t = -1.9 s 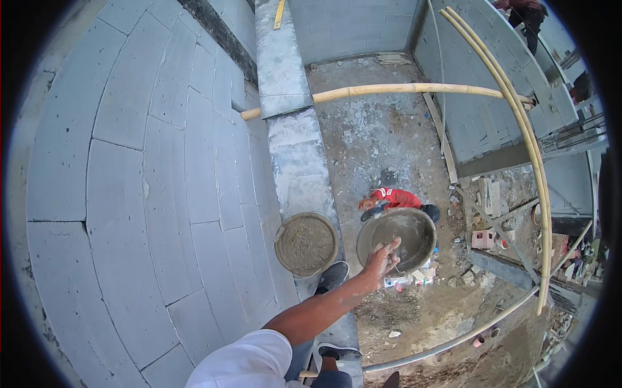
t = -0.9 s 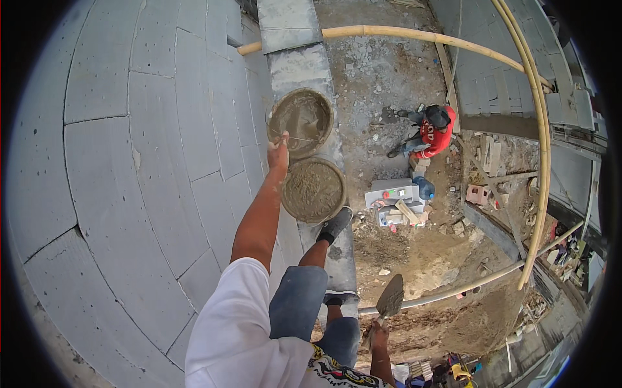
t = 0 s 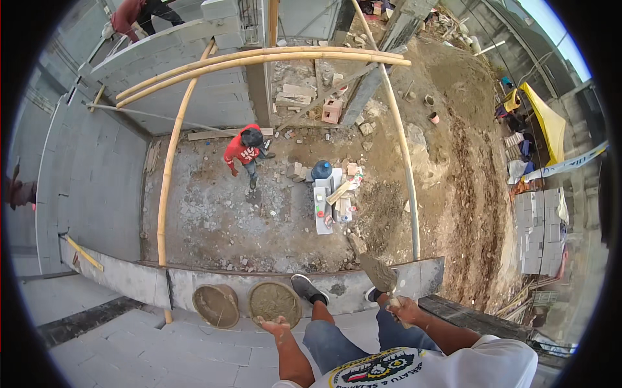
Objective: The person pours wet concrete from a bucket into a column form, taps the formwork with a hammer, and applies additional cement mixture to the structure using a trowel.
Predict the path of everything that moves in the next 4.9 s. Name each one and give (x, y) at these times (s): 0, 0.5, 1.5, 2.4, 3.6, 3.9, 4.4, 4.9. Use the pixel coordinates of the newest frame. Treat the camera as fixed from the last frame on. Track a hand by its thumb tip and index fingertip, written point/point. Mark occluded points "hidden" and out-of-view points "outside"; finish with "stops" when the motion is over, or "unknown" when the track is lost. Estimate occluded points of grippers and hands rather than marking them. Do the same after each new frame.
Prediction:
bucket full of thick concrete: (275, 305) (330, 281) (443, 282) stops
wooden-handled trowel: (382, 279) (418, 316) (397, 330) (403, 297) (468, 284) (477, 292) (541, 284) (523, 315)
left hand: (257, 316)/(265, 311) (313, 278)/(318, 278) (443, 263)/(436, 270) (421, 255)/(417, 260) (422, 259)/(419, 266) (419, 262)/(408, 257) (459, 232)/(455, 227) (438, 232)/(431, 230)
right hand: (389, 308)/(390, 309) (403, 323)/(402, 327) (389, 331)/(385, 335) (401, 306)/(391, 308) (460, 289)/(456, 294) (472, 299)/(468, 303) (533, 318)/(525, 312) (515, 333)/(513, 325)

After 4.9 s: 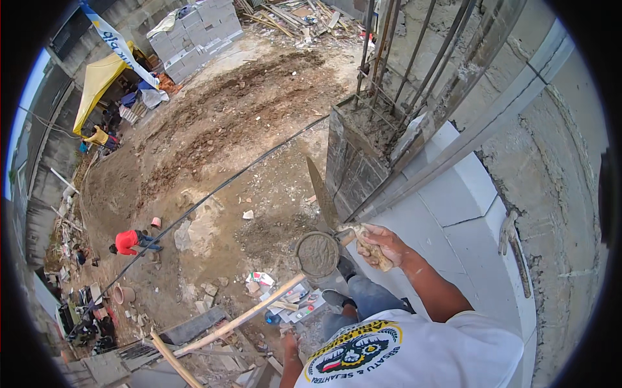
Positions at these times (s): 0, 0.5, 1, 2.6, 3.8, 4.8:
wooden-handled trowel: (330, 209) (344, 241) (330, 259) (371, 157) (344, 120) (312, 115)
left hand: (289, 329)/(291, 329) (316, 360)/(315, 359) (334, 366)/(335, 366) (288, 298)/(290, 297) (262, 277)/(263, 278) (261, 295)/(264, 298)
right hand: (371, 232)/(357, 237) (356, 252)/(357, 249) (333, 270)/(338, 267) (382, 171)/(368, 171) (337, 127)/(335, 132) (292, 114)/(290, 120)

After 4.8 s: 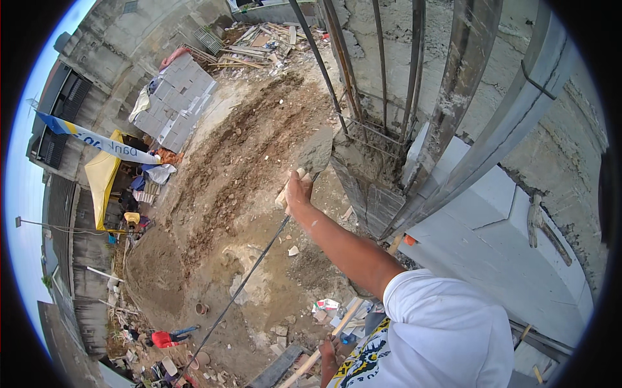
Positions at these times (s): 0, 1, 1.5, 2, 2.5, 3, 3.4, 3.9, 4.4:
wooden-handled trowel: (311, 163) (379, 203) (347, 166) (323, 169) (341, 157) (335, 168) (377, 204) (397, 200) (394, 194)
left hand: (329, 334)/(333, 335) (328, 311)/(330, 309) (330, 326)/(333, 326) (325, 303)/(326, 300) (337, 324)/(339, 324) (329, 317)/(330, 316) (329, 315)/(331, 315) (330, 322)/(332, 321) (331, 309)/(332, 308)
right hand: (292, 170)/(292, 176) (381, 217)/(378, 222) (336, 168)/(334, 175) (316, 174)/(315, 182) (331, 168)/(332, 175) (322, 176)/(322, 182) (381, 217)/(376, 224) (408, 212)/(401, 219) (413, 204)/(403, 213)

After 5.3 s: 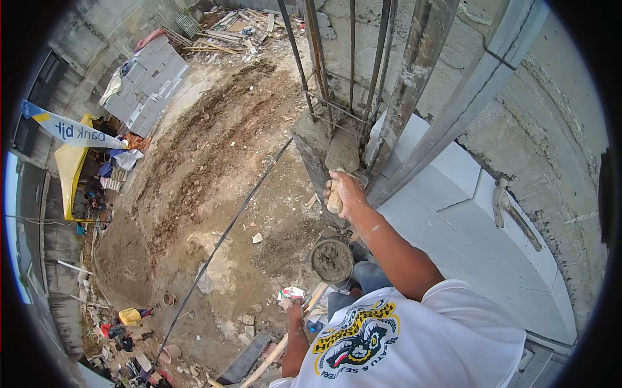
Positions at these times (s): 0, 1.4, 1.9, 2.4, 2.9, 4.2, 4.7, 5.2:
wooden-handled trowel: (341, 163) (328, 90) (334, 93) (351, 106) (358, 101) (353, 105) (360, 100) (361, 99)
left hand: (298, 299)/(300, 298) (312, 305)/(315, 304) (316, 311)/(319, 311) (318, 303)/(320, 303) (318, 306)/(322, 305) (318, 302)/(320, 301) (324, 303)/(328, 303) (322, 304)/(325, 303)
right hand: (332, 172)/(332, 175) (358, 83)/(357, 82) (362, 85)/(363, 84) (369, 85)/(369, 84) (376, 69)/(371, 69) (367, 100)/(373, 89) (372, 94)/(373, 85) (389, 80)/(381, 71)

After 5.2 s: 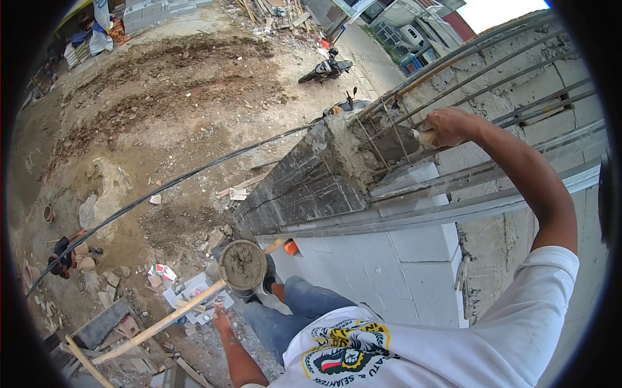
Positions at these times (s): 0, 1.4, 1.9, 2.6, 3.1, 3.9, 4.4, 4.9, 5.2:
wooden-handled trowel: (403, 142) (386, 178) (358, 175) (355, 176) (317, 142) (354, 209) (341, 219) (281, 270) (304, 187)
left hand: (219, 306)/(223, 307) (205, 292)/(207, 293) (186, 307)/(186, 305) (193, 302)/(195, 300) (181, 311)/(181, 310) (204, 287)/(204, 285) (207, 312)/(206, 315) (197, 310)/(196, 310) (197, 306)/(198, 307)
right hand: (439, 147)/(434, 136) (393, 225)/(407, 204) (355, 206)/(362, 204) (345, 213)/(355, 204) (305, 153)/(299, 157) (342, 235)/(339, 235) (336, 260)/(336, 248) (293, 290)/(290, 294) (299, 234)/(296, 231)

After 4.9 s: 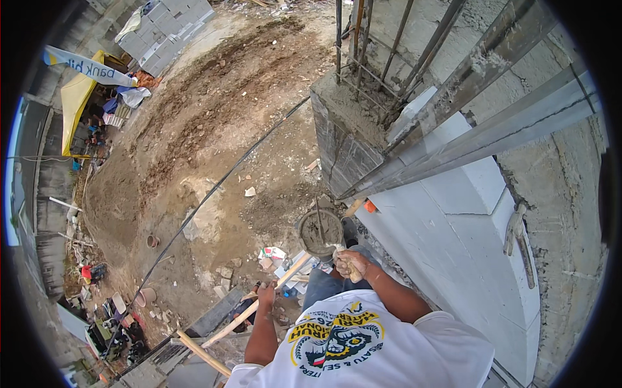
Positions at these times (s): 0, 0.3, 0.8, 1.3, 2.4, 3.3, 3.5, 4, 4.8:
wooden-handled trowel: (327, 238) (305, 162) (328, 143) (341, 234) (309, 86) (316, 120) (337, 137) (356, 129) (327, 103)
left hand: (273, 282)/(273, 282) (272, 279)/(273, 280) (274, 285)/(275, 285) (279, 282)/(280, 284) (266, 303)/(269, 304) (272, 283)/(273, 283) (277, 281)/(279, 280) (277, 264)/(279, 263) (270, 280)/(271, 278)
right hand: (340, 255)/(339, 259) (311, 206)/(312, 203) (333, 168)/(345, 159) (351, 262)/(349, 265) (257, 85)/(258, 92) (290, 129)/(290, 136) (317, 148)/(318, 154) (341, 133)/(340, 140) (303, 104)/(298, 111)

